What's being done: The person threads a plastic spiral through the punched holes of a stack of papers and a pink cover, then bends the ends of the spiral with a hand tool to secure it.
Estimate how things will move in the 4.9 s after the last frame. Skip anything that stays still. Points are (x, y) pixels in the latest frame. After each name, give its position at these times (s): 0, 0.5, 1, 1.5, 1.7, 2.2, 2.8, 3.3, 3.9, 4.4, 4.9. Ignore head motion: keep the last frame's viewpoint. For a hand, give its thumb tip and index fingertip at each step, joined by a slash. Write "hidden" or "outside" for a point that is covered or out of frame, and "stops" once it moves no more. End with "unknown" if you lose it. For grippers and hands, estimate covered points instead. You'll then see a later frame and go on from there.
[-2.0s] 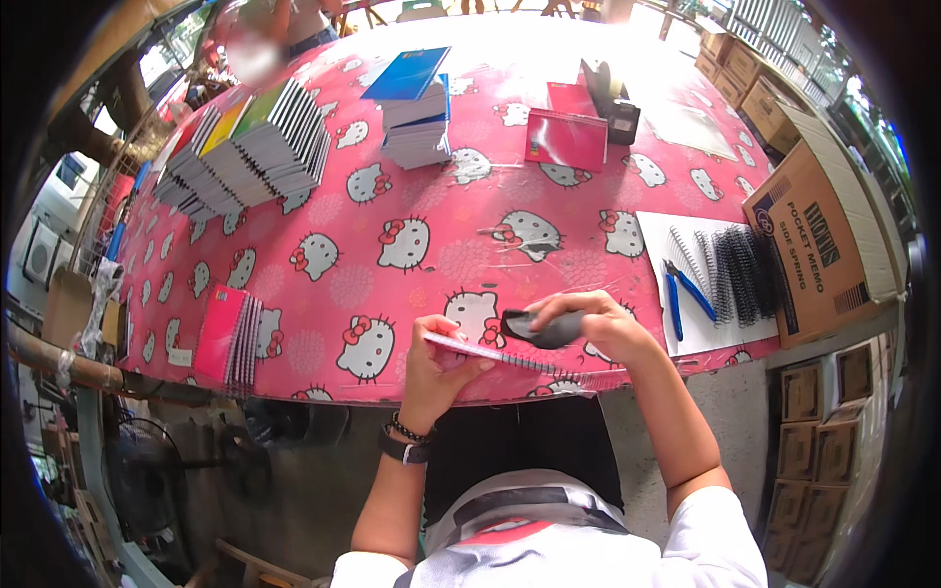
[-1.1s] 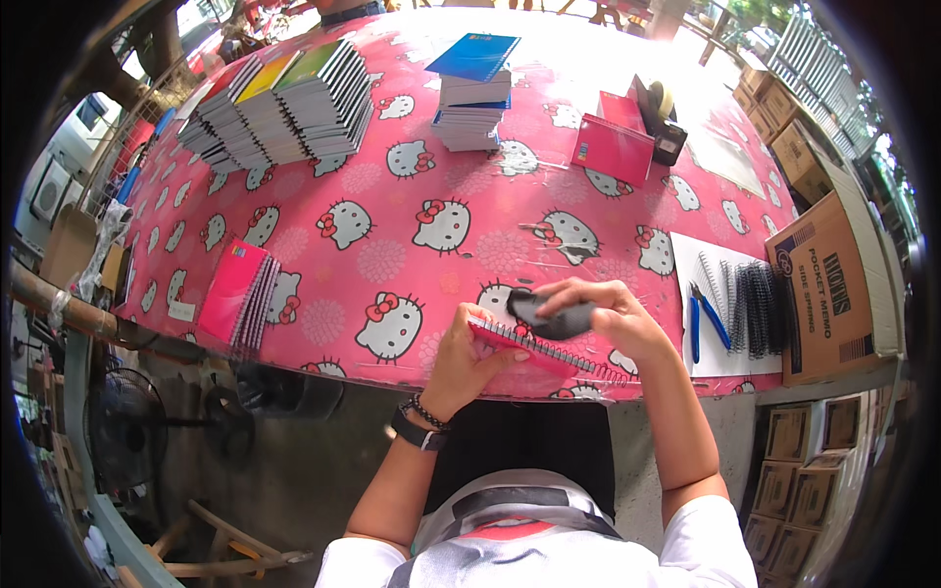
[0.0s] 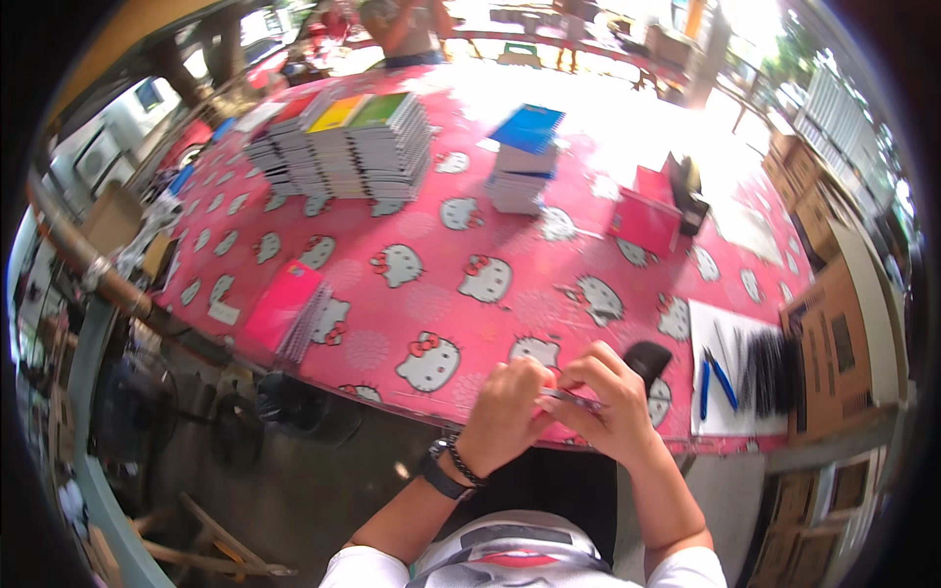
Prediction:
pink notebook: (560, 410) (538, 394) (290, 297) (290, 289) (287, 287) (279, 300) stops
pink notebook: (644, 222) (644, 222) (644, 222) (644, 222) (644, 222) (649, 232) (552, 383) (565, 399) (558, 391) (557, 377) (560, 386)
black plastic spiral: (566, 397) (538, 382) hidden hidden hidden hidden hidden hidden hidden hidden hidden
black plastic spiral: hidden hidden hidden hidden hidden hidden hidden hidden (716, 341) (638, 396) (616, 393)
left hand: (555, 405)/(548, 380) (544, 391)/(525, 368) (270, 312)/(241, 301) (307, 310)/(265, 256) (309, 311)/(267, 263) (294, 288)/(247, 260) (536, 386)/(527, 363) (560, 389)/(577, 368) (558, 388)/(578, 375) (558, 380)/(573, 367) (552, 383)/(574, 374)
right hand: (548, 405)/(560, 381) (537, 402)/(537, 362) (595, 386)/(602, 339) (680, 298)/(681, 283) (700, 229)/(703, 226) (674, 240)/(684, 244) (582, 390)/(589, 382) (605, 373)/(600, 374) (720, 347)/(725, 347) (632, 389)/(627, 363) (612, 397)/(607, 380)

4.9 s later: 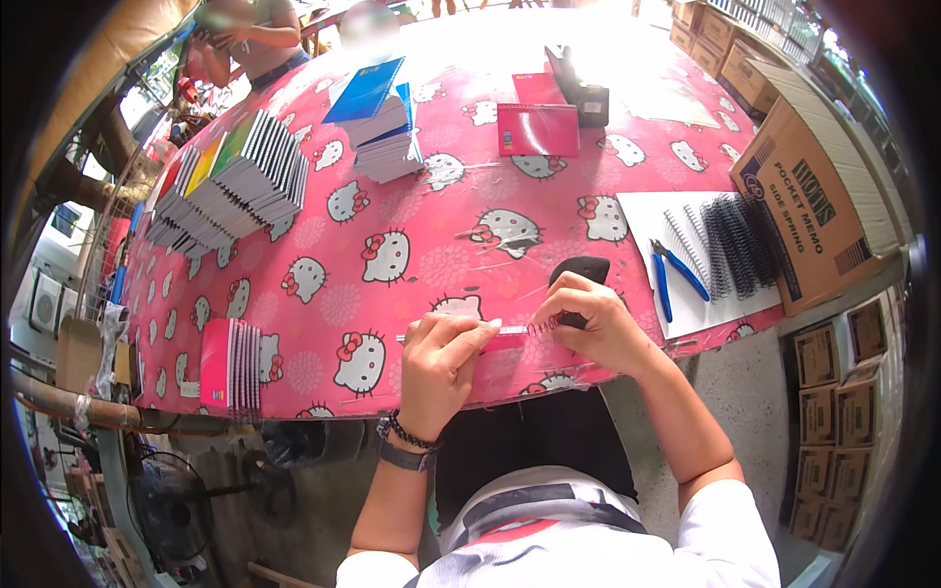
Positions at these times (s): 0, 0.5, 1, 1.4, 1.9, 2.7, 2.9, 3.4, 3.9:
black rubber hand tool: (578, 278) (578, 278) (578, 278) (582, 275) (568, 291) (541, 326) (521, 330) (509, 317) (488, 311)
pink notebook: (491, 340) (494, 344) (460, 345) (448, 346) (444, 345) (487, 365) (481, 369) (480, 355) (485, 362)
black plastic spiral: (553, 328) (553, 331) (560, 330) (564, 349) (552, 350) (562, 362) (546, 366) (528, 353) (512, 353)
left hand: (478, 341)/(494, 325) (507, 355)/(510, 323) (530, 350)/(521, 336) (533, 351)/(520, 338) (532, 355)/(520, 337) (520, 364)/(502, 319) (520, 368)/(487, 300) (487, 359)/(443, 317) (486, 357)/(447, 337)
right hand: (551, 332)/(535, 317) (551, 334)/(559, 325) (589, 279)/(582, 246) (611, 285)/(606, 253) (575, 315)/(584, 264) (565, 349)/(544, 328) (576, 356)/(538, 346) (528, 330)/(510, 317) (504, 330)/(486, 311)

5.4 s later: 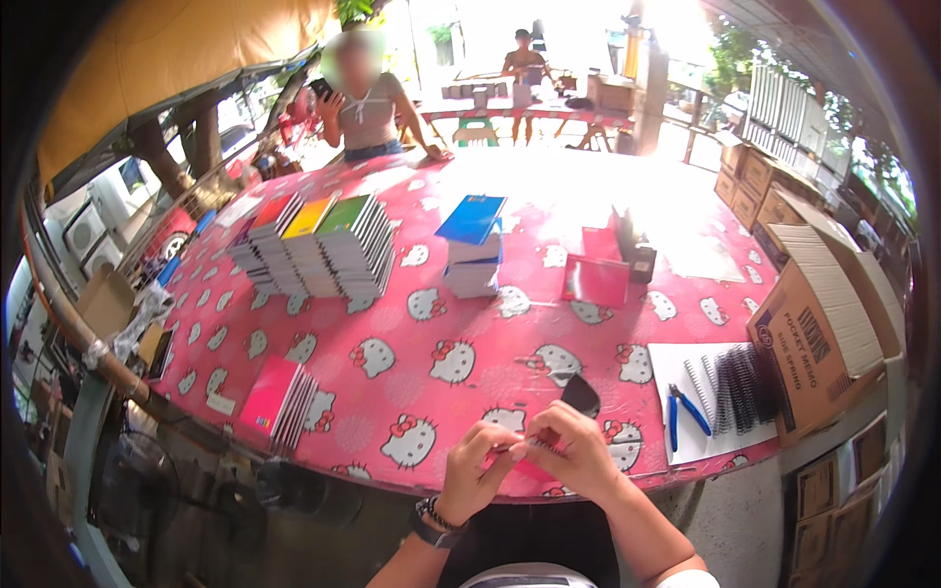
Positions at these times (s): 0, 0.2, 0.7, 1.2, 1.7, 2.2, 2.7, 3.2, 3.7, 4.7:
pink notebook: (529, 460) (523, 467) (518, 468) (510, 466) (462, 471) (229, 399) (290, 381) (274, 377) (267, 392) (267, 392)
pink notebook: (595, 281) (595, 281) (595, 281) (595, 281) (595, 281) (595, 281) (595, 281) (595, 281) (600, 285) (547, 467)
black plastic spiral: (529, 440) (526, 444) (514, 450) (503, 441) (450, 453) (233, 391) hidden hidden hidden hidden
left hand: (522, 451)/(514, 440) (515, 451)/(509, 439) (517, 455)/(510, 444) (509, 442)/(495, 425) (454, 456)/(428, 407) (208, 351)/(221, 350) (310, 409)/(273, 347) (311, 401)/(272, 347) (411, 458)/(394, 432) (534, 465)/(550, 455)
right hand: (515, 452)/(534, 436) (514, 454)/(529, 432) (515, 454)/(529, 434) (518, 439)/(520, 428) (456, 445)/(451, 430) (571, 419)/(566, 404) (599, 424)/(594, 416) (624, 315)/(632, 306) (626, 292)/(637, 291) (683, 388)/(687, 376)

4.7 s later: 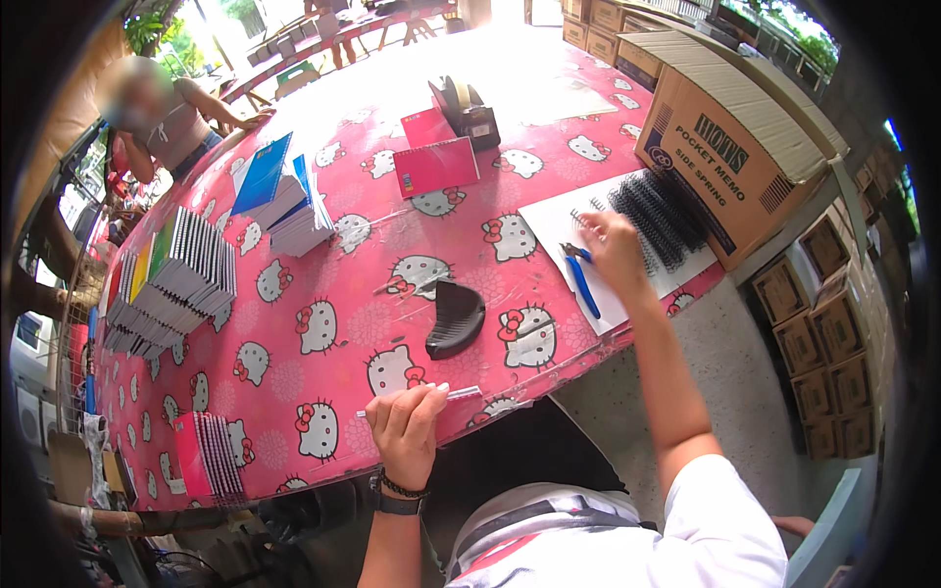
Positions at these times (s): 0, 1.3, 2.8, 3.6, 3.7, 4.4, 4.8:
pink notebook: (438, 409) (420, 396) (409, 410) (424, 557) (423, 559) (354, 437) (382, 430)
black plastic spiral: (585, 228) (487, 369) (499, 409) (452, 484) (452, 480) (459, 389) (502, 398)
left hand: (435, 404)/(442, 389) (432, 398)/(437, 381) (461, 420)/(448, 405) (444, 498)/(438, 490) (445, 499)/(439, 491) (452, 400)/(436, 393) (455, 402)/(447, 387)
right hand: (576, 243)/(575, 228) (494, 371)/(478, 365) (523, 374)/(514, 368) (325, 548)/(295, 533) (311, 549)/(285, 538) (480, 392)/(471, 376) (474, 356)/(448, 301)

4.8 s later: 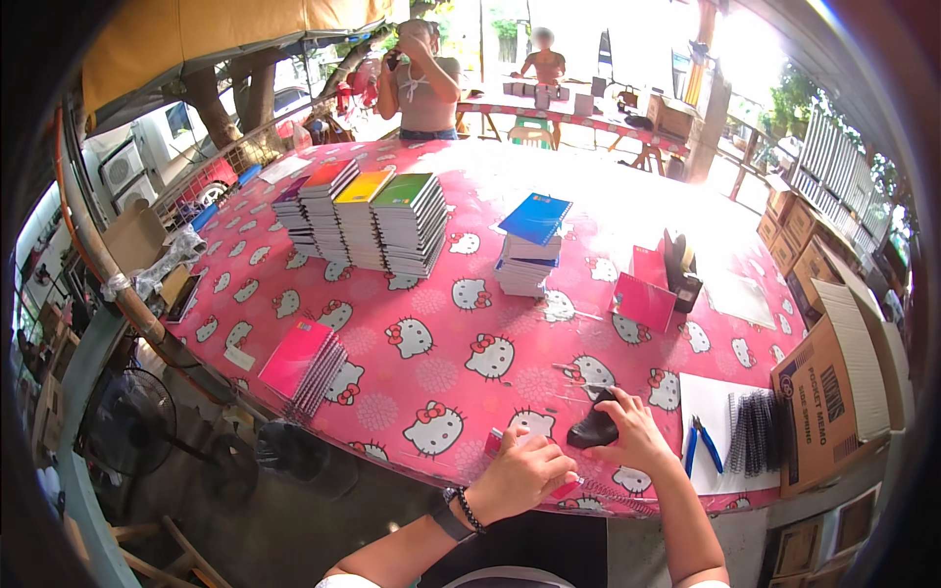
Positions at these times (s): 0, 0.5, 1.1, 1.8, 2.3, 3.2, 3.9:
black rubber hand tool: (594, 425) (615, 446) (593, 467) (569, 452) (555, 437) (594, 404) (580, 403)
black plastic spiral: (606, 494) (600, 491) (594, 496) (584, 487) (565, 465) (565, 460) (547, 452)
left hand: (571, 478)/(574, 464) (565, 485)/(563, 469) (558, 487)/(559, 453) (531, 471)/(505, 444) (537, 464)/(511, 439) (545, 467)/(518, 439) (546, 465)/(536, 443)
right hand: (589, 455)/(599, 404) (625, 461)/(603, 441) (606, 488)/(584, 468) (585, 460)/(563, 449) (576, 443)/(553, 433) (571, 429)/(583, 390) (536, 459)/(543, 439)

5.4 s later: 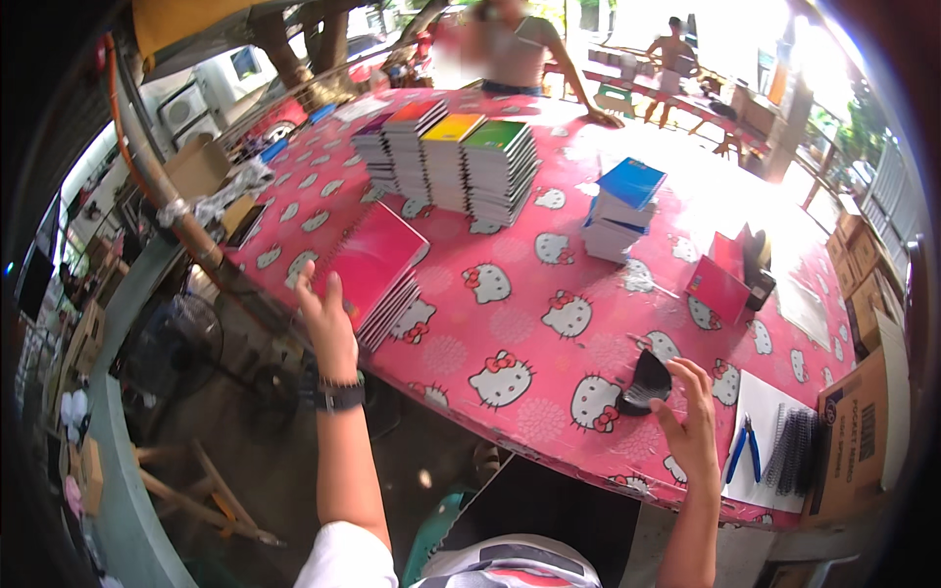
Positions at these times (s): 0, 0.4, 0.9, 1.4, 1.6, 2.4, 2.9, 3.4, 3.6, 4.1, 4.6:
pink notebook: (369, 263) (361, 284) stops
pink notebook: (718, 290) (718, 290) (718, 290) (721, 290) (683, 340) (658, 447) (656, 423) (646, 423) (646, 421) (650, 429) (631, 421)
black plastic spiral: hidden hidden hidden hidden hidden hidden (784, 425) (689, 445) (663, 450) (651, 453) (669, 473)
left hand: (343, 276)/(326, 265) (351, 285)/(322, 267) (335, 294)/(313, 273) (504, 362)/(492, 332) (573, 381)/(558, 343) (603, 436)/(620, 427) (599, 425)/(619, 414) (609, 437)/(616, 425) (610, 438)/(617, 426) (611, 442)/(619, 427) (635, 461)/(630, 443)
right hand: (641, 415)/(667, 362) (619, 426)/(645, 366) (696, 343)/(711, 330) (725, 305)/(736, 304) (688, 367)/(698, 359) (705, 414)/(706, 409) (794, 408)/(794, 395) (674, 449)/(685, 434) (655, 454)/(659, 438) (652, 458)/(648, 433) (656, 411)/(663, 370)

